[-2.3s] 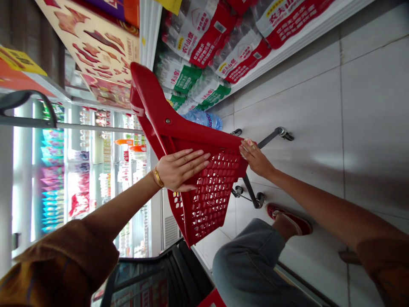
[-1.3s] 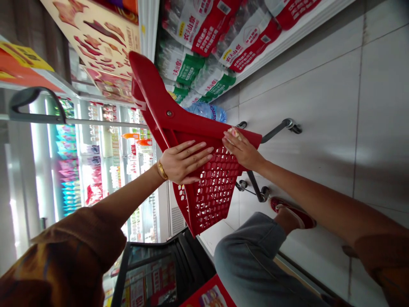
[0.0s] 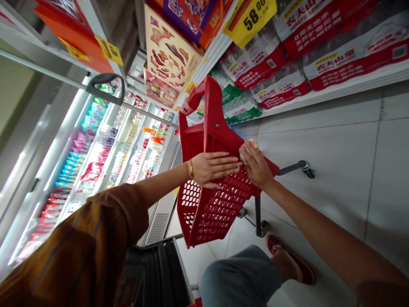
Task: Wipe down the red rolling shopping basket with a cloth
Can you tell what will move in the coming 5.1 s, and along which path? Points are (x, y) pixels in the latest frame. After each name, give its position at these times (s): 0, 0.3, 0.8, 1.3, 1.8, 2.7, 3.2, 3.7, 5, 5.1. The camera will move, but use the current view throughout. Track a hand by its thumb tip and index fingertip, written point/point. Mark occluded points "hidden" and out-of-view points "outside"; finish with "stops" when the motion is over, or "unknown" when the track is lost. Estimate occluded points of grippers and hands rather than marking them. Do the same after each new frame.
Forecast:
red rolling shopping basket: (214, 171) (213, 172) (212, 171) (213, 172) (212, 173) (208, 174) (206, 178) (190, 192) (174, 209) (174, 211)
small white cloth: (251, 146) (228, 119) (244, 135) (258, 148) (255, 146) (233, 134) (237, 152) (236, 161) (209, 169) (215, 170)
left hand: (221, 190)/(238, 172) (221, 188)/(239, 174) (221, 189)/(239, 175) (222, 188)/(239, 174) (223, 189)/(241, 176) (222, 190)/(242, 178) (222, 196)/(237, 189) (236, 203)/(208, 163) (204, 221)/(201, 171) (205, 223)/(204, 171)
right hand: (245, 161)/(243, 149) (220, 139)/(217, 117) (238, 152)/(235, 135) (252, 161)/(250, 147) (251, 157)/(249, 142) (225, 142)/(227, 117) (231, 156)/(236, 128) (232, 165)/(236, 139) (218, 176)/(197, 162) (221, 177)/(204, 163)

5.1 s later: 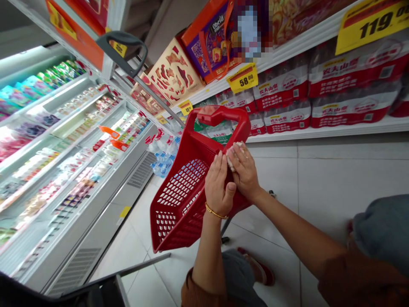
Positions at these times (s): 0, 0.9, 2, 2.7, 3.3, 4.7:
small white cloth: (231, 158) (243, 179) (244, 185) (237, 157) (245, 178) (232, 153)
right hand: (233, 165)/(226, 150) (242, 186)/(239, 180) (245, 192)/(245, 185) (233, 173)/(232, 158) (244, 188)/(241, 180) (230, 167)/(221, 158)

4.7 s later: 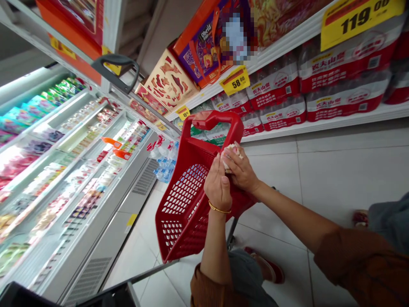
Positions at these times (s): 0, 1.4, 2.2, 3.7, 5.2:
red rolling shopping basket: (199, 189) (188, 202) (187, 202) (188, 196) (184, 198)
small white cloth: (229, 154) (229, 153) (233, 166) (249, 153) (233, 171)
left hand: (224, 179)/(224, 158) (223, 188)/(225, 169) (223, 198)/(226, 179) (242, 194)/(228, 169) (235, 201)/(226, 168)
right hand: (228, 168)/(218, 160) (234, 158)/(223, 154) (237, 172)/(224, 163) (251, 156)/(238, 146) (241, 175)/(224, 167)

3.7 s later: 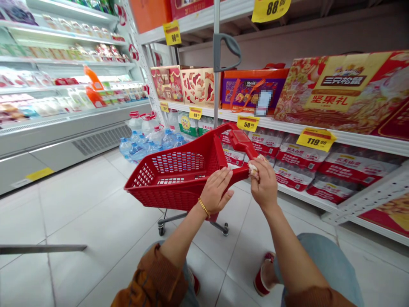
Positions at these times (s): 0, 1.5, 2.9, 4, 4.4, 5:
small white cloth: (254, 169) (237, 174) (238, 171) (258, 160) (234, 173) (249, 161)
left hand: (233, 192)/(234, 172) (231, 192)/(233, 170) (229, 199)/(230, 174) (229, 199)/(230, 175) (229, 202)/(229, 177) (222, 198)/(225, 178)
right hand: (253, 171)/(250, 161) (240, 179)/(235, 168) (227, 184)/(224, 176) (254, 166)/(252, 160) (228, 186)/(223, 179) (245, 169)/(243, 167)

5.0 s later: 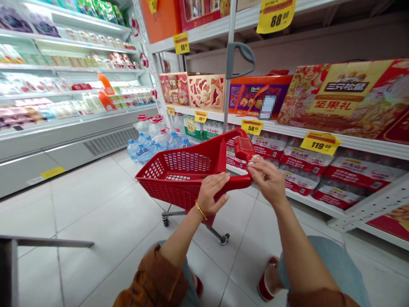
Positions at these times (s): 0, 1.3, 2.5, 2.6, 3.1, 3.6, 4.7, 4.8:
red rolling shopping basket: (197, 175) (188, 176) (189, 175) (190, 175) (192, 173) (191, 170) (182, 174) (182, 174)
small white cloth: (254, 161) (231, 179) (229, 169) (230, 169) (229, 174) (231, 169) (224, 173) (220, 179)
left hand: (228, 196)/(231, 177) (227, 202)/(229, 184) (222, 198)/(228, 184) (223, 199)/(229, 185) (221, 198)/(226, 184) (221, 198)/(228, 186) (217, 199)/(223, 190) (217, 200)/(222, 190)
right hand: (250, 169)/(248, 167) (229, 190)/(223, 182) (232, 174)/(227, 173) (231, 175)/(227, 173) (228, 184)/(223, 177) (230, 180)/(225, 175) (227, 179)/(223, 173) (224, 186)/(219, 179)

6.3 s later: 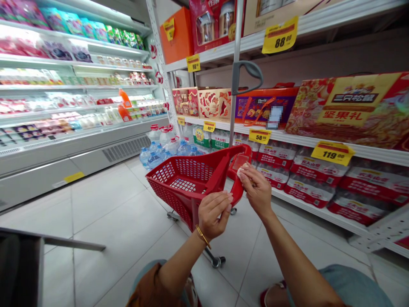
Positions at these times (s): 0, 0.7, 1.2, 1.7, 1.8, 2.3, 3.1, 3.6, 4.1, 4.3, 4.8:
red rolling shopping basket: (197, 182) (197, 182) (197, 181) (198, 181) (198, 181) (200, 182) (210, 182) (216, 176) (221, 175) stops
small white cloth: (242, 171) (236, 179) (237, 172) (235, 172) (234, 174) (233, 176) (230, 181) (227, 181) (229, 176) (228, 177) (237, 178)
left hand: (228, 206)/(234, 199) (228, 206)/(235, 199) (227, 207)/(234, 199) (221, 212)/(230, 202) (219, 212)/(228, 202) (211, 211)/(223, 207) (190, 203)/(205, 207) (226, 203)/(227, 185) (229, 204)/(229, 187) (227, 201)/(227, 187) (228, 202)/(227, 189)
right hand: (242, 175)/(238, 171) (237, 189)/(232, 184) (238, 177)/(234, 174) (237, 176)/(232, 174) (236, 177)/(231, 175) (234, 179)/(230, 178) (229, 186)/(226, 182) (225, 189)/(223, 184) (228, 184)/(223, 179) (225, 184)/(221, 180) (236, 184)/(234, 180)

